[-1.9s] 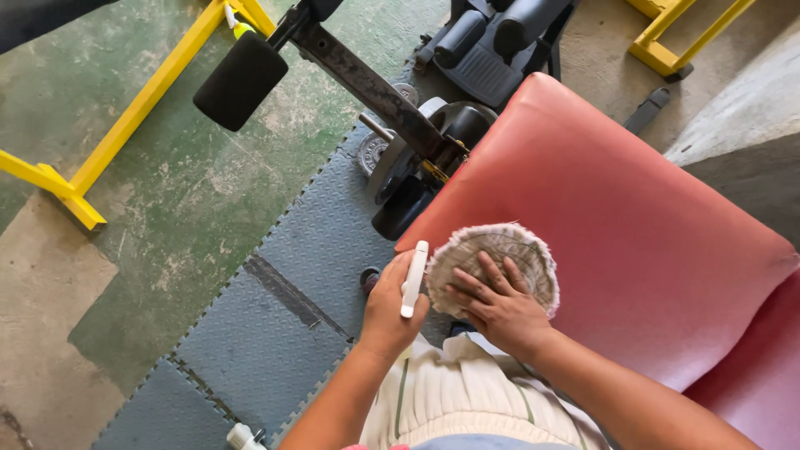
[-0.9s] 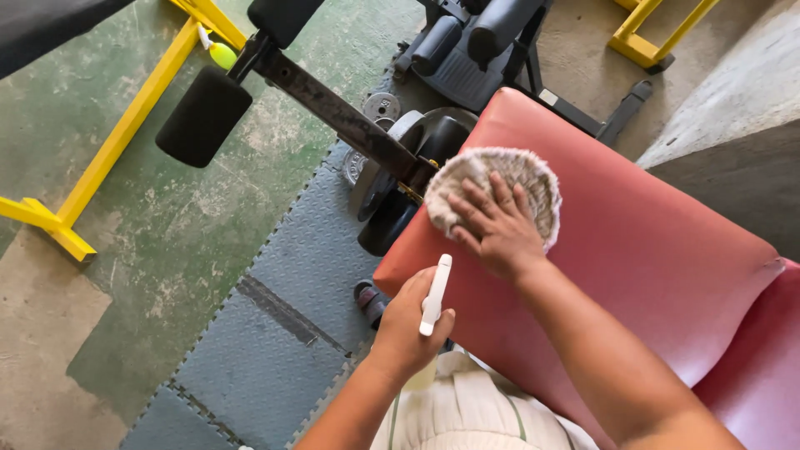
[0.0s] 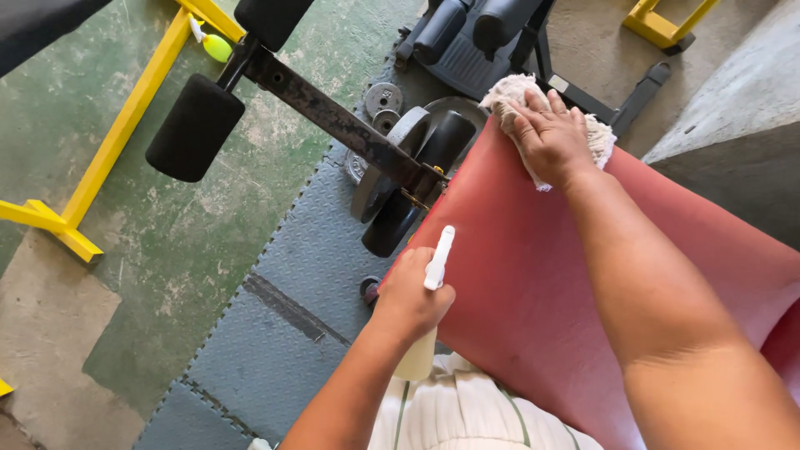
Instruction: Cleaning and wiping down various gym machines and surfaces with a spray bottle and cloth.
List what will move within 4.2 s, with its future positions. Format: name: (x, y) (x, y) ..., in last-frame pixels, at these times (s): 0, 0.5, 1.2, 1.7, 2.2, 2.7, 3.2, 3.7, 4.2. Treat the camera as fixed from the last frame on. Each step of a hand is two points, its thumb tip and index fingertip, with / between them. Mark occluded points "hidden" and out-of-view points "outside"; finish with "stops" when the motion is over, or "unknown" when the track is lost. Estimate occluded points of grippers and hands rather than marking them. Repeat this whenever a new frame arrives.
white-headed spray bottle: (436, 265) (400, 269) (451, 303) (481, 301) (484, 307) (474, 306) (397, 303) (360, 295) (366, 298)
round beige cleaning cloth: (548, 127) (459, 256) (568, 126) (614, 187) (649, 175) (575, 251) (522, 170) (470, 285) (432, 240)
left hand: (441, 285)/(437, 266) (411, 282)/(402, 242) (453, 305)/(459, 262) (481, 302)/(490, 261) (485, 313)/(489, 269) (476, 314)/(476, 270) (411, 313)/(395, 268) (377, 305)/(358, 263) (380, 310)/(358, 268)
right hand: (517, 122)/(512, 103) (430, 307)/(413, 280) (522, 123)/(537, 93) (562, 194)/(576, 158) (602, 158)/(624, 137) (522, 278)/(530, 237) (469, 179)/(485, 146) (449, 338)/(430, 309) (393, 288)/(377, 258)

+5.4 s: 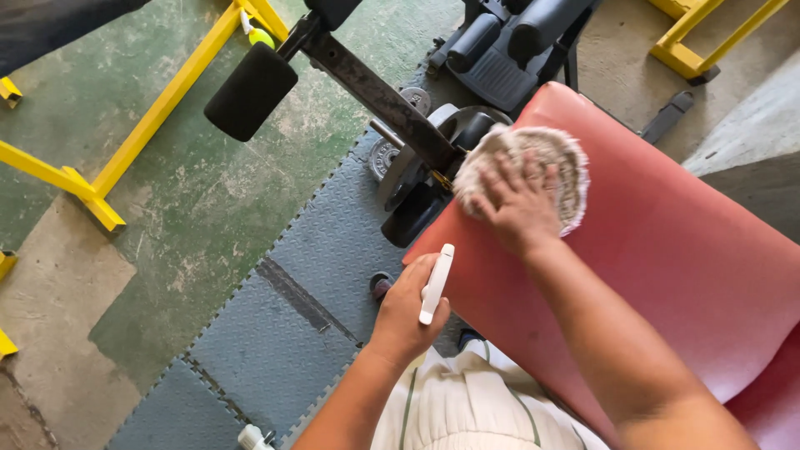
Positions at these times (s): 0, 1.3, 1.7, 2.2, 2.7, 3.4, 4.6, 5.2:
white-headed spray bottle: (435, 285) (500, 299) (484, 301) (450, 338) (433, 345) (432, 361) (492, 369) (484, 371)
round beige cleaning cloth: (522, 179) (589, 229) (589, 241) (489, 265) (550, 313) (498, 261) (603, 316) (557, 304)
left hand: (441, 300)/(438, 255) (498, 313)/(510, 272) (485, 315)/(491, 272) (453, 356)/(454, 310) (434, 365)/(438, 323) (430, 381)/(435, 337) (485, 390)/(489, 357) (481, 391)/(484, 351)
right hand: (473, 202)/(479, 170) (539, 253)/(541, 216) (547, 259)/(554, 223) (457, 311)/(443, 284) (531, 355)/(503, 333) (480, 299)/(456, 278) (579, 331)/(570, 304) (538, 344)/(508, 319)

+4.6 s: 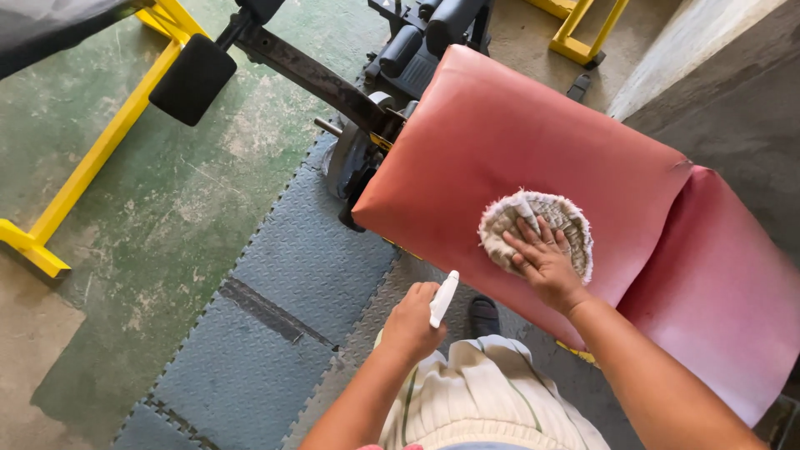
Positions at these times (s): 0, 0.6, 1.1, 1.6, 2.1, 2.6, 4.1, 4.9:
white-headed spray bottle: (442, 300) (432, 300) (398, 302) (450, 283) (486, 291) (491, 296) (600, 292) (592, 271)
round beige cleaning cloth: (536, 238) (497, 238) (423, 197) (540, 252) (615, 281) (538, 242) (760, 243) (643, 206)
left hand: (439, 320)/(438, 290) (433, 318)/(429, 281) (398, 318)/(396, 280) (446, 302)/(451, 263) (483, 313)/(493, 272) (488, 317)/(500, 276) (597, 314)/(597, 285) (589, 260)/(599, 227)
right hand: (519, 256)/(507, 235) (487, 278)/(458, 262) (413, 230)/(389, 215) (515, 284)/(500, 258) (568, 283)/(596, 253) (498, 273)/(498, 235) outside/(772, 214) (610, 217)/(616, 188)

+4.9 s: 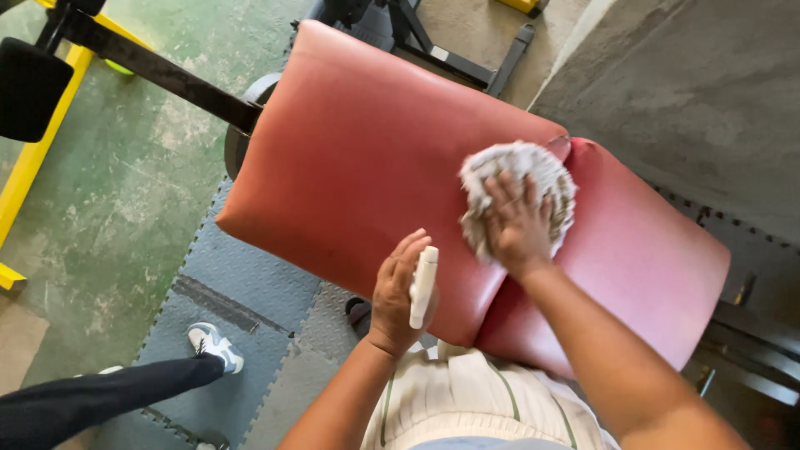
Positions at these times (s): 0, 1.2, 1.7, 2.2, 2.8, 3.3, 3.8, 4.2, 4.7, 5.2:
white-headed spray bottle: (422, 289) (419, 294) (418, 285) (341, 288) (238, 264) (238, 253) (260, 237) (258, 212) (181, 205) (188, 213)
round beige cleaning cloth: (518, 200) (483, 132) (429, 199) (401, 242) (376, 239) (368, 248) (434, 177) (457, 170) (311, 113) (301, 162)
left hand: (426, 275)/(425, 240) (429, 272)/(423, 246) (421, 277)/(422, 244) (348, 283)/(338, 247) (255, 264)/(243, 225) (257, 249)/(253, 206) (274, 230)/(274, 194) (267, 218)/(265, 171) (189, 215)/(181, 171) (182, 229)/(184, 193)
right hand: (486, 214)/(489, 182) (435, 141)/(448, 105) (412, 244)/(392, 210) (371, 295)/(362, 258) (339, 258)/(348, 224) (324, 272)/(332, 230) (394, 166)/(417, 138) (426, 142)/(452, 135) (268, 110)/(287, 83) (279, 186)/(273, 156)

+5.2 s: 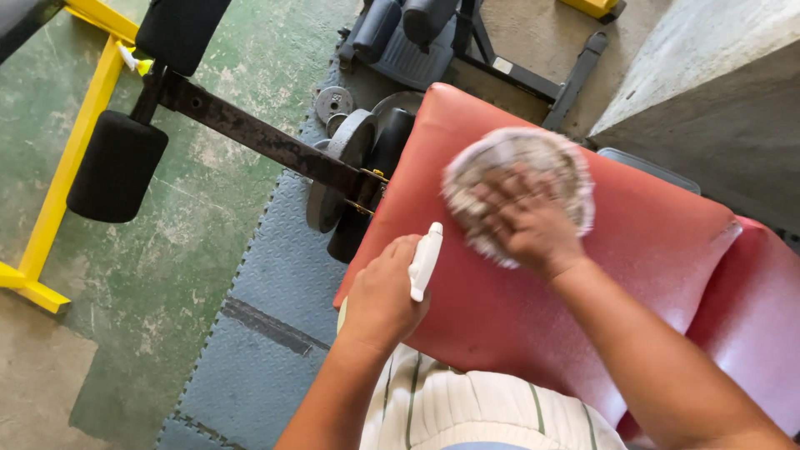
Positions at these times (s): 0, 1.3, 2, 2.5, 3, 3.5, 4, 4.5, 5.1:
white-headed spray bottle: (425, 262) (404, 287) (428, 292) (512, 384) outside outside outside outside outside
round beige cleaning cloth: (518, 195) (460, 211) (512, 148) (619, 302) (626, 412) outside outside outside outside
left hand: (419, 281)/(420, 240) (415, 275)/(405, 235) (432, 277)/(428, 240) (517, 372)/(543, 335) outside outside outside outside outside
right hand: (486, 221)/(478, 188) (431, 248)/(415, 223) (464, 178)/(475, 134) (575, 311)/(587, 279) (640, 427)/(632, 390) outside outside outside outside

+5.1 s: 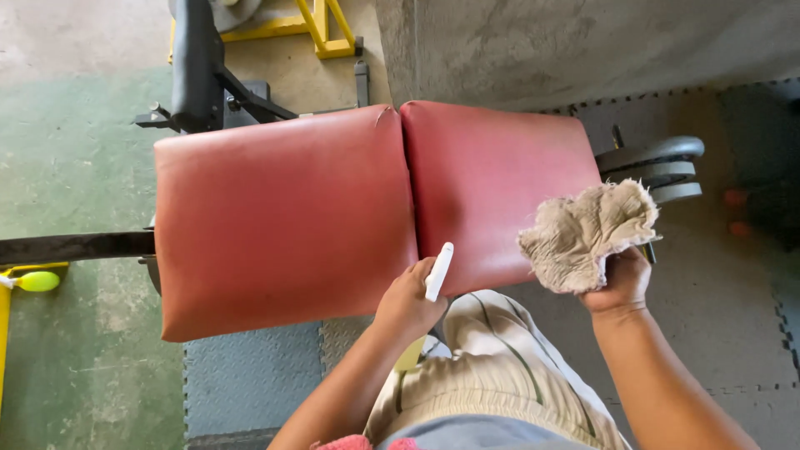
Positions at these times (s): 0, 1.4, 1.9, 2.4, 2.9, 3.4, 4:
white-headed spray bottle: (438, 274) (416, 203) (428, 206) (428, 202) (427, 203) (431, 198) (429, 229)
round beige cleaning cloth: (588, 234) (459, 209) (431, 109) (538, 144) (445, 165) (562, 194) (477, 223)
left hand: (442, 297)/(443, 262) (420, 197)/(405, 167) (432, 196)/(417, 169) (431, 194)/(418, 166) (427, 195)/(423, 171) (430, 191)/(422, 160) (446, 230)/(434, 192)
right hand: (624, 231)/(602, 205) (454, 248)/(438, 219) (411, 118)/(407, 96) (516, 148)/(524, 125) (434, 196)/(428, 166) (534, 209)/(539, 188) (470, 258)/(461, 232)

